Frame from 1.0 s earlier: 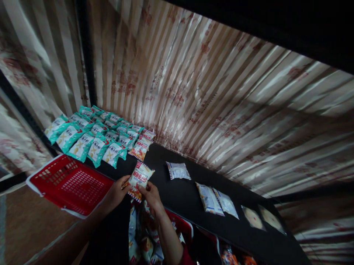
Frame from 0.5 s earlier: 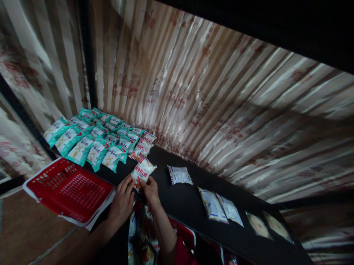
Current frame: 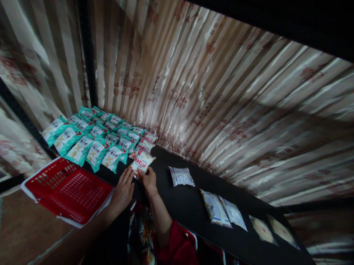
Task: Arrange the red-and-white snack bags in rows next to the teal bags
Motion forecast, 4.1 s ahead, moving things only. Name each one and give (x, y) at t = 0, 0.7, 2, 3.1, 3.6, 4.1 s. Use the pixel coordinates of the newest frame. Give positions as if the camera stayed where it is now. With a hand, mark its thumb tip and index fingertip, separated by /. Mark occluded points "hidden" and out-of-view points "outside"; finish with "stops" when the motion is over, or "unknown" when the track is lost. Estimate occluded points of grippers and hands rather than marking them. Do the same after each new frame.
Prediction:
red-and-white snack bag: (142, 163) (141, 157) (139, 156) (136, 160) stops
left hand: (132, 183)/(135, 171) (133, 176)/(136, 165) (132, 175)/(138, 164) (134, 180)/(139, 171) (149, 196)/(155, 186) (173, 194)/(180, 184)
right hand: (140, 170)/(142, 168) (140, 164)/(142, 161) (140, 164)/(146, 158) (144, 174)/(146, 169) (156, 192)/(153, 183) (186, 194)/(185, 183)

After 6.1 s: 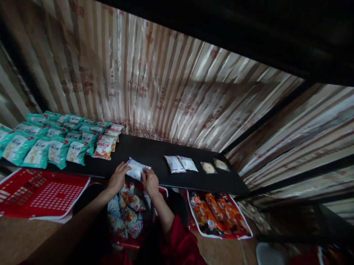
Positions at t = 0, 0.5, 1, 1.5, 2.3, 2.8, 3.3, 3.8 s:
red-and-white snack bag: (136, 169) (136, 170) (138, 170) (139, 171) (136, 173) (132, 176) (125, 181) (126, 182)
left hand: (121, 175)/(131, 169) (124, 174)/(131, 168) (125, 179)/(131, 170) (128, 182)/(131, 173) (127, 180)/(133, 171) (127, 177)/(128, 170) (125, 173)/(122, 170) (126, 172)/(122, 170)
right hand: (144, 173)/(143, 169) (145, 172)/(149, 166) (144, 174)/(149, 170) (148, 173)/(149, 169) (147, 174)/(150, 167) (144, 172)/(141, 165) (130, 178)/(127, 177) (127, 184)/(126, 183)

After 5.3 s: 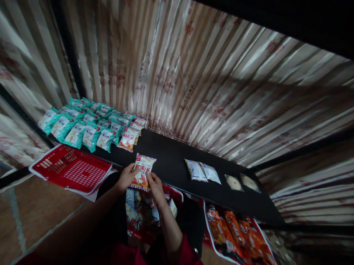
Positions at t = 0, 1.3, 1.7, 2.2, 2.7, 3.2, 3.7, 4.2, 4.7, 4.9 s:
red-and-white snack bag: (142, 172) (130, 157) (130, 152) (128, 147) (125, 143) stops
left hand: (141, 167)/(141, 167) (122, 162)/(122, 160) (120, 159)/(120, 156) (121, 164)/(123, 156) (120, 161)/(122, 151) (119, 160)/(120, 151) (119, 160)/(121, 151) (120, 159)/(124, 150) stops
right hand: (148, 172)/(143, 173) (131, 160)/(132, 160) (129, 158)/(131, 156) (127, 152)/(130, 151) (124, 150)/(126, 147) (124, 149)/(129, 145) (126, 149)/(132, 144) (127, 148)/(132, 143) (127, 149)/(131, 145) (127, 150)/(130, 146)

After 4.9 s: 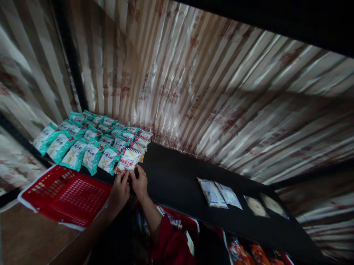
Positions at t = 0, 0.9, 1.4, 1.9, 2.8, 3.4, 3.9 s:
red-and-white snack bag: hidden hidden (165, 233) (161, 233) (156, 238) (159, 236) (166, 227)
left hand: (125, 183)/(130, 171) (158, 225)/(165, 219) (156, 239)/(163, 225) (155, 232)/(160, 226) (145, 243)/(148, 238) (151, 234)/(149, 227) (158, 216)/(154, 205)
right hand: (132, 172)/(135, 165) (171, 216)/(165, 205) (181, 243)/(180, 230) (179, 244)/(178, 226) (167, 237)/(166, 231) (170, 241)/(168, 232) (174, 240)/(170, 227)

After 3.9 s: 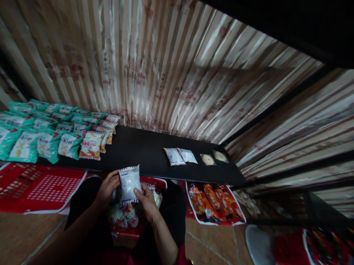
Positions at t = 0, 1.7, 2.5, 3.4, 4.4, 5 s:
left hand: (121, 178)/(121, 173) (126, 182)/(125, 182) unknown
right hand: (135, 190)/(135, 184) (135, 176)/(133, 178) (137, 177)/(135, 182) (132, 184)/(135, 182) stops

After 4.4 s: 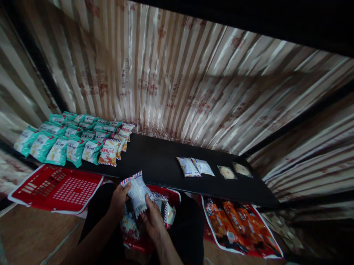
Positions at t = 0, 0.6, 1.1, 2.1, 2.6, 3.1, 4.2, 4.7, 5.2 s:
red-and-white snack bag: (138, 194) (139, 195) (139, 191) (132, 187) (127, 188) (135, 184) (146, 143) (144, 137) (141, 132)
right hand: (147, 194)/(144, 194) (147, 193)/(145, 195) (143, 193)/(146, 186) (138, 206)/(133, 189) (132, 203)/(138, 185) (139, 186)/(138, 182) (147, 144)/(149, 144) (145, 138)/(145, 139) (143, 134)/(145, 134)

